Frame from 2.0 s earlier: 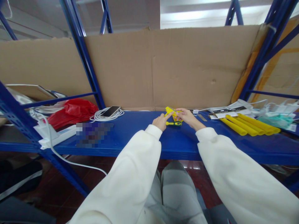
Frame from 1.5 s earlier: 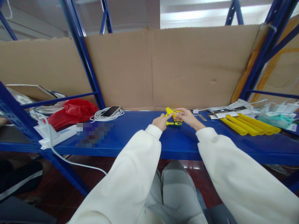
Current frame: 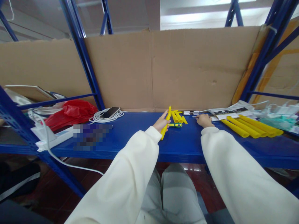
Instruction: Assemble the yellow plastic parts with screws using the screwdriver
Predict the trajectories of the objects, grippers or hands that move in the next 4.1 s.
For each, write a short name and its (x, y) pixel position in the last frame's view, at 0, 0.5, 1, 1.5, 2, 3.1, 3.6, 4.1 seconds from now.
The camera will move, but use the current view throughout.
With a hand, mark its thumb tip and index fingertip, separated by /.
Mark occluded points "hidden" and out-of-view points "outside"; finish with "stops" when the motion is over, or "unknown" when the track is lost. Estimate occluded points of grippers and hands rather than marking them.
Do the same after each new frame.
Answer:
green and yellow screwdriver: (175, 125) (175, 125) (175, 125) (175, 125) (175, 125) (175, 125) (176, 124) (183, 115)
small metal screw: (196, 118) (194, 120) (179, 111) (177, 112) (178, 112) hidden hidden hidden
left hand: (170, 122)/(167, 109) (171, 123)/(168, 111) (174, 124)/(171, 112) (174, 125)/(172, 113) (175, 123)/(174, 112) (172, 121)/(170, 110) (169, 121)/(164, 113) (167, 122)/(163, 114)
right hand: (197, 118)/(195, 118) (193, 120)/(194, 118) (179, 112)/(180, 115) (174, 113)/(178, 115) (175, 111)/(180, 111) (177, 114)/(179, 117) (176, 125)/(176, 123) (181, 109)/(185, 113)

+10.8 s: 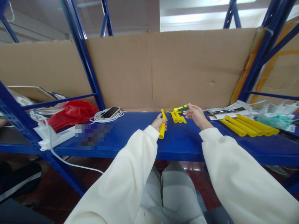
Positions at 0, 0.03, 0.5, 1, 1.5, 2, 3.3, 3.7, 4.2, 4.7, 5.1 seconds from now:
right hand: (186, 101)/(187, 107) (186, 101)/(188, 107) (188, 102)/(188, 107) (188, 102)/(187, 107) (187, 101)/(187, 106) (186, 103)/(188, 108) (187, 103)/(186, 107) (186, 105)/(184, 108) (186, 104)/(186, 108) (186, 106)/(186, 110) (187, 107)/(185, 113)

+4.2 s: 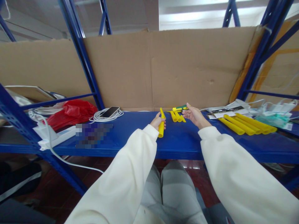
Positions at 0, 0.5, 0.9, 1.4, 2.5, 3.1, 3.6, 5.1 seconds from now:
green and yellow screwdriver: (180, 109) (181, 110) (181, 111) (181, 111) (183, 119) (190, 121) (185, 122) (185, 122)
left hand: (165, 120)/(161, 112) (165, 120)/(161, 111) (166, 119)/(161, 111) (165, 119)/(160, 109) (161, 120)/(159, 114) (160, 120)/(160, 116) (161, 119)/(161, 116) (164, 119)/(165, 117)
right hand: (185, 103)/(186, 107) (185, 105)/(185, 109) (186, 106)/(184, 112) (187, 107)/(186, 113) (186, 114)/(188, 118) (194, 116)/(195, 123) (197, 115)/(200, 115) (192, 111)/(191, 110)

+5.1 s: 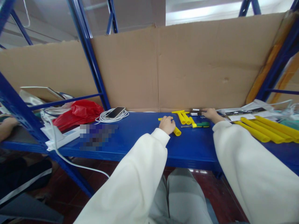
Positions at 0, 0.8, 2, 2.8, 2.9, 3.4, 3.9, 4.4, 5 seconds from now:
yellow T-shaped plastic scraper: (174, 128) (173, 127) (173, 127) (173, 127) (173, 127) (168, 126) (166, 122) (158, 120) (159, 116)
black and white packaging card: (198, 111) (179, 108) (175, 111) (177, 107) (179, 105) (178, 106) (178, 106) (178, 108) (173, 113)
left hand: (172, 120)/(173, 119) (171, 110)/(172, 110) (167, 114)/(169, 113) (164, 114)/(166, 113) (168, 118)/(167, 119) (172, 124)/(168, 125) (169, 123)/(167, 120) (154, 114)/(155, 112) (160, 112)/(162, 109)
right hand: (202, 112)/(201, 111) (183, 110)/(181, 106) (183, 112)/(187, 108) (181, 113)/(187, 112) (183, 110)/(189, 110) (182, 111)/(189, 111) (182, 111)/(188, 111) (183, 109)/(189, 110) (180, 112)/(185, 114)

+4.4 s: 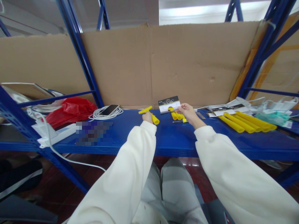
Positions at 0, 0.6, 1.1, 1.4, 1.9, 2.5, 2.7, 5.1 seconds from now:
yellow T-shaped plastic scraper: (151, 116) (152, 112) (171, 121) (174, 122) (176, 122) (175, 125) (175, 125) hidden
black and white packaging card: (169, 105) (164, 109) (165, 111) (167, 109) (166, 109) (164, 110) (164, 110) hidden
left hand: (148, 111)/(149, 109) (153, 109)/(154, 106) (167, 108)/(166, 107) (165, 109)/(164, 110) (154, 100)/(163, 106) (165, 109)/(163, 108) (165, 110)/(162, 108) (161, 113)/(160, 113)
right hand: (174, 105)/(179, 107) (171, 109)/(175, 110) (170, 111)/(175, 112) stops

